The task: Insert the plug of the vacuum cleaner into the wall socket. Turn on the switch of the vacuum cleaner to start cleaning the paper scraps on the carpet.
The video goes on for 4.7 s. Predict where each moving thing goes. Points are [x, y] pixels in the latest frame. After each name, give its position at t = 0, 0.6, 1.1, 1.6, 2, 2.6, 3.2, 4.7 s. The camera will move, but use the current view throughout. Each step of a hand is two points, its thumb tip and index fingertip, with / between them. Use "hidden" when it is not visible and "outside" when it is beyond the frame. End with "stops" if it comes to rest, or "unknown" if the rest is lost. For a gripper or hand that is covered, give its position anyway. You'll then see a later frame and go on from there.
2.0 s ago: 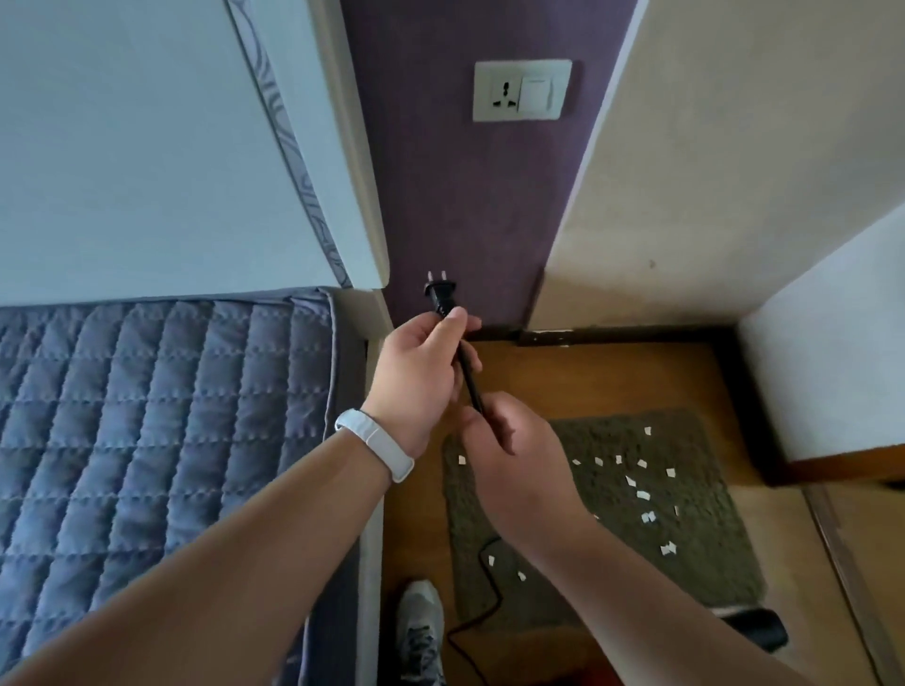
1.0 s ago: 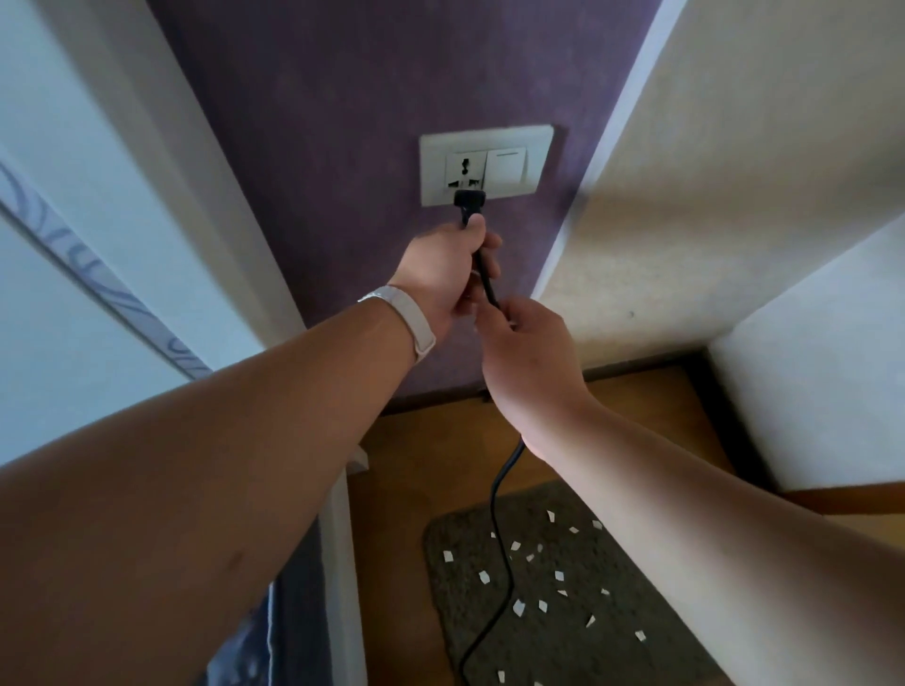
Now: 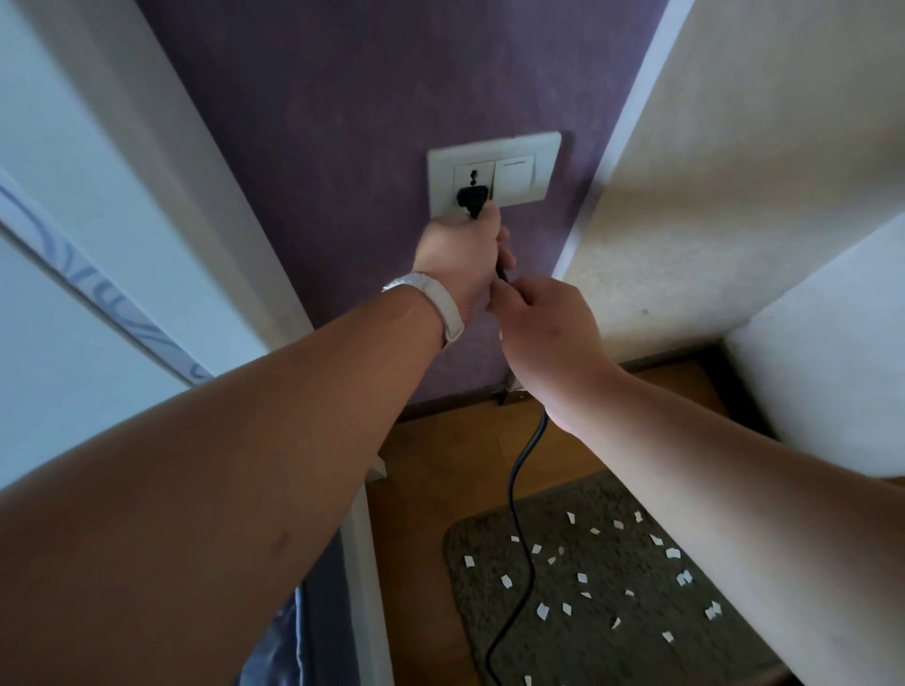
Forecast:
left hand: [489, 207]/[505, 240] [500, 435]/[474, 372] outside/[575, 649] outside outside outside outside outside
right hand: [496, 285]/[507, 327] [557, 440]/[561, 384] outside/[729, 615] outside outside outside outside outside

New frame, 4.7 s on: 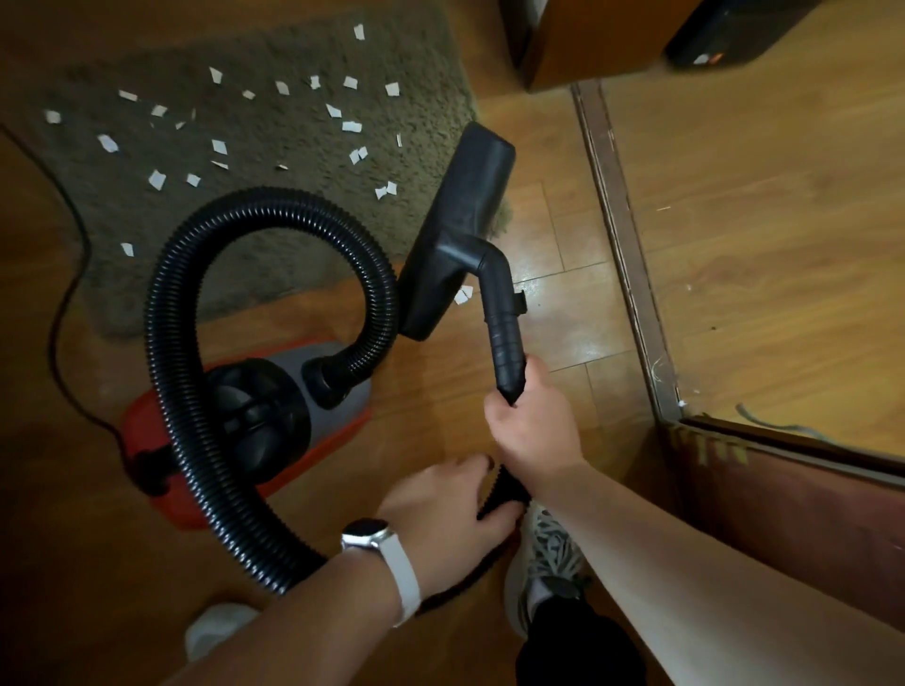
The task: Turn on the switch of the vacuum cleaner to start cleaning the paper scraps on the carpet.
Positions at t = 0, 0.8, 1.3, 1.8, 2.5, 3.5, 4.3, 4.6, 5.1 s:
black vacuum hose with floor nozzle: [502, 325] [331, 295] [304, 309] [281, 314] [280, 314] [424, 240] [621, 99] [578, 77] [564, 44]
left hand: [525, 493]/[497, 488] [97, 504]/[88, 493] [128, 503]/[114, 452] [152, 492]/[124, 399] [157, 474]/[135, 404] outside outside outside outside
right hand: [493, 391]/[504, 377] [333, 372]/[320, 347] [310, 384]/[297, 370] [278, 387]/[264, 371] [272, 381]/[255, 355] [433, 322]/[436, 299] [670, 117]/[660, 88] [657, 49]/[652, 21] [596, 29]/[616, 5]

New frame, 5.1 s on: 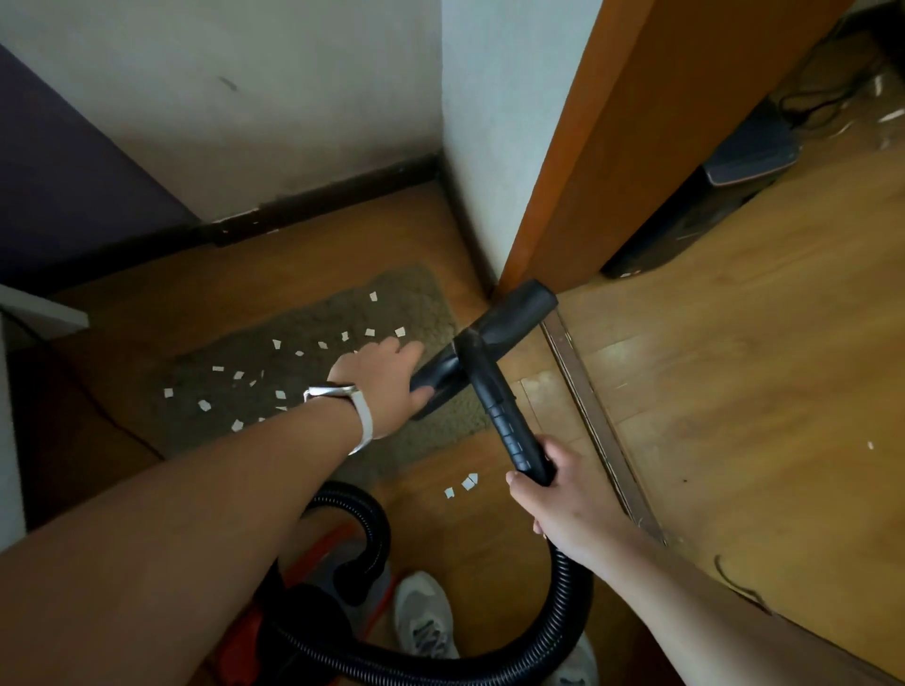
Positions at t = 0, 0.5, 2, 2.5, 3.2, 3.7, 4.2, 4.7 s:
black vacuum hose with floor nozzle: [501, 406] [507, 440] [295, 609] [230, 675] [400, 508] [461, 496] [491, 508] [498, 519]
red and black vacuum cleaner body: [307, 622] [307, 622] outside outside [270, 651] stops
left hand: [431, 382]/[418, 351] [391, 500]/[378, 491] outside/[172, 675] outside [358, 582]/[356, 565] [475, 491]/[469, 496] [510, 510]/[500, 512] [522, 527]/[509, 527]
right hand: [503, 475]/[511, 464] [522, 502]/[526, 487] [332, 659]/[327, 651] outside [421, 566]/[420, 549] [484, 557]/[484, 545] [515, 565]/[513, 553] [516, 582]/[511, 561]

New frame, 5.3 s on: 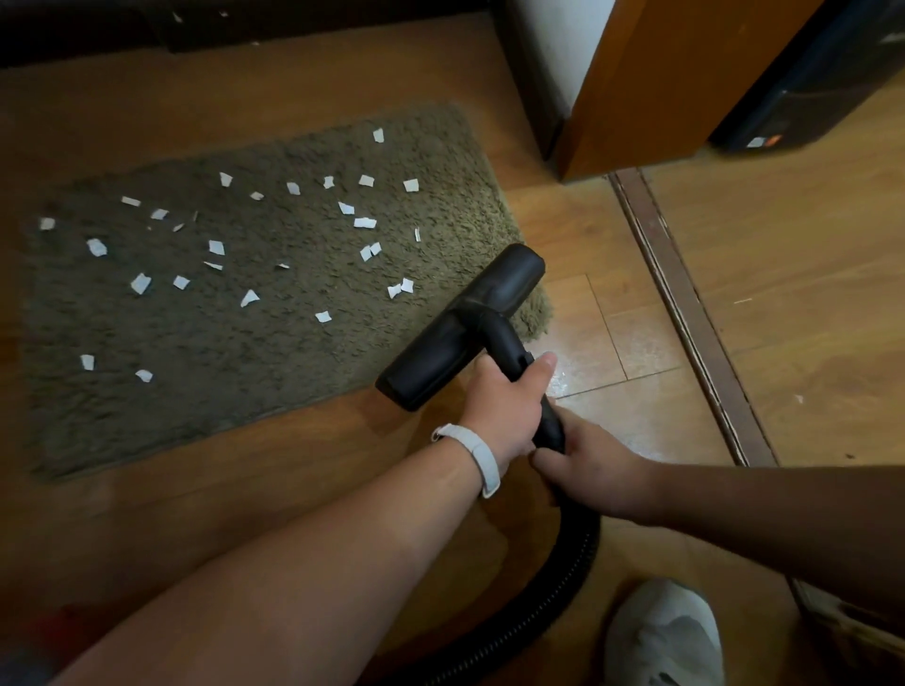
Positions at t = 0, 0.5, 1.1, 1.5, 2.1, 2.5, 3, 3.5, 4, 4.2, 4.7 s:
black vacuum hose with floor nozzle: [511, 354] [430, 288] [436, 304] [383, 295] [187, 316] [91, 306] [112, 303] [164, 278] [200, 290] [213, 285] [190, 280]
left hand: [554, 349]/[526, 364] [457, 277]/[442, 288] [465, 302]/[449, 312] [406, 276]/[392, 295] [156, 284]/[176, 313] [44, 265]/[110, 314] [129, 285]/[158, 305] [179, 269]/[188, 281] [207, 275]/[207, 296] [255, 288]/[229, 272] [253, 289]/[229, 272]
right hand: [532, 457]/[527, 440] [437, 361]/[449, 362] [440, 381]/[448, 386] [407, 368]/[423, 371] [236, 352]/[251, 343] [144, 326]/[165, 316] [161, 325]/[180, 316] [248, 332]/[230, 313] [287, 308]/[264, 291] [294, 296]/[270, 283] [270, 311]/[269, 294]

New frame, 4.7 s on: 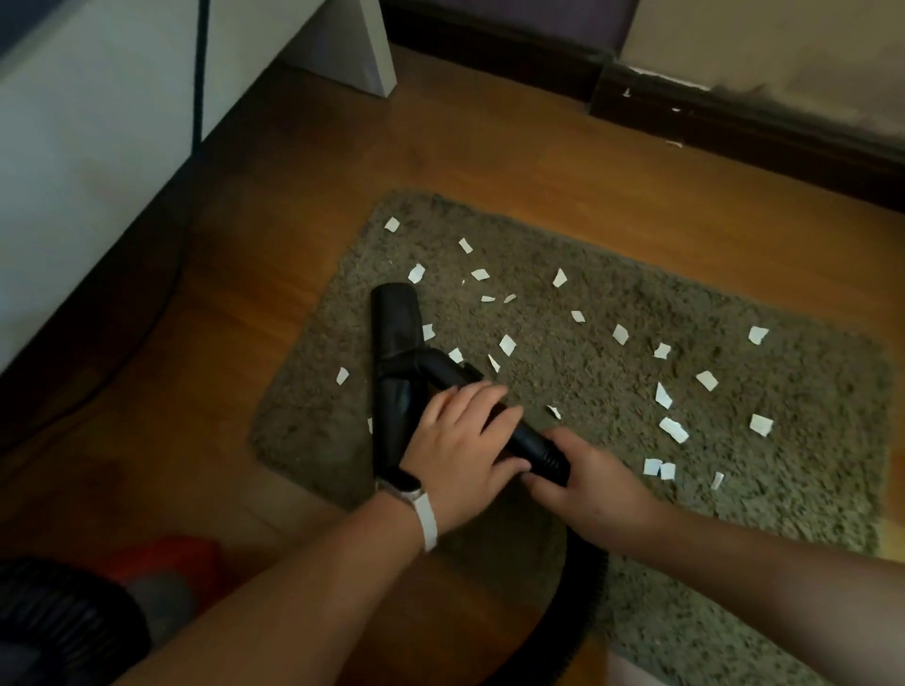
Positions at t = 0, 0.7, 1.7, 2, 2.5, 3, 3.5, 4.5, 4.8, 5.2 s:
black vacuum hose with floor nozzle: [474, 389] [443, 389] [431, 405] [472, 360] [473, 345] [458, 332] [490, 300] [448, 349] [517, 292] [484, 305]
left hand: [529, 458]/[514, 411] [469, 375]/[441, 389] [455, 393]/[428, 392] [540, 500]/[516, 477] [509, 571]/[508, 532] [505, 519]/[504, 485] [518, 502]/[523, 456] [421, 499]/[402, 463] [438, 479]/[420, 446] [441, 483]/[422, 452]
right hand: [523, 477]/[530, 447] [505, 478]/[501, 443] [486, 473]/[483, 447] [503, 429]/[516, 417] [520, 402]/[515, 379] [521, 386]/[513, 352] [529, 342]/[562, 338] [505, 372]/[523, 355] [555, 335]/[571, 321] [533, 341]/[546, 330]

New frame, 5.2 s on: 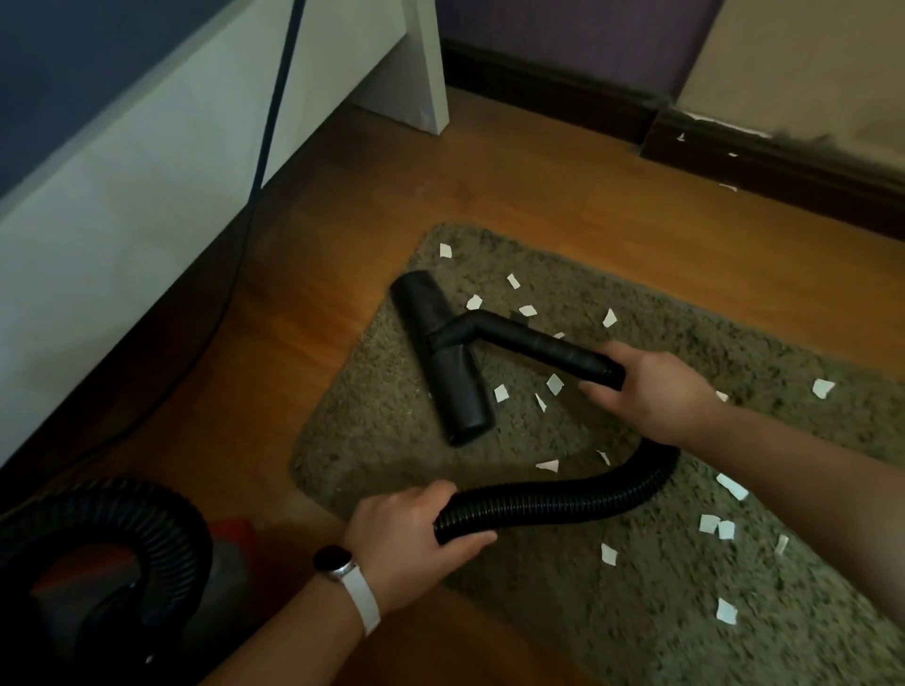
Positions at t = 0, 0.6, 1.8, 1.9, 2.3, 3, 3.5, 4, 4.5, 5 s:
black vacuum hose with floor nozzle: [537, 345] [567, 288] [563, 298] [550, 307] [564, 318] [617, 297] [651, 332] [633, 331] [663, 337] [629, 341]
left hand: [493, 531]/[469, 493] [491, 502]/[464, 466] [486, 504]/[457, 478] [486, 510]/[457, 481] [500, 521]/[471, 485] [525, 515]/[493, 483] [569, 544]/[536, 500] [562, 547]/[533, 503] [583, 557]/[551, 507] [600, 552]/[564, 499]
right hand: [585, 383]/[598, 372] [598, 337]/[615, 328] [590, 340]/[608, 340] [582, 350]/[602, 350] [597, 358]/[613, 355] [636, 341]/[652, 348] [676, 380]/[692, 378] [660, 375]/[678, 372] [688, 392]/[703, 381] [664, 384]/[673, 373]

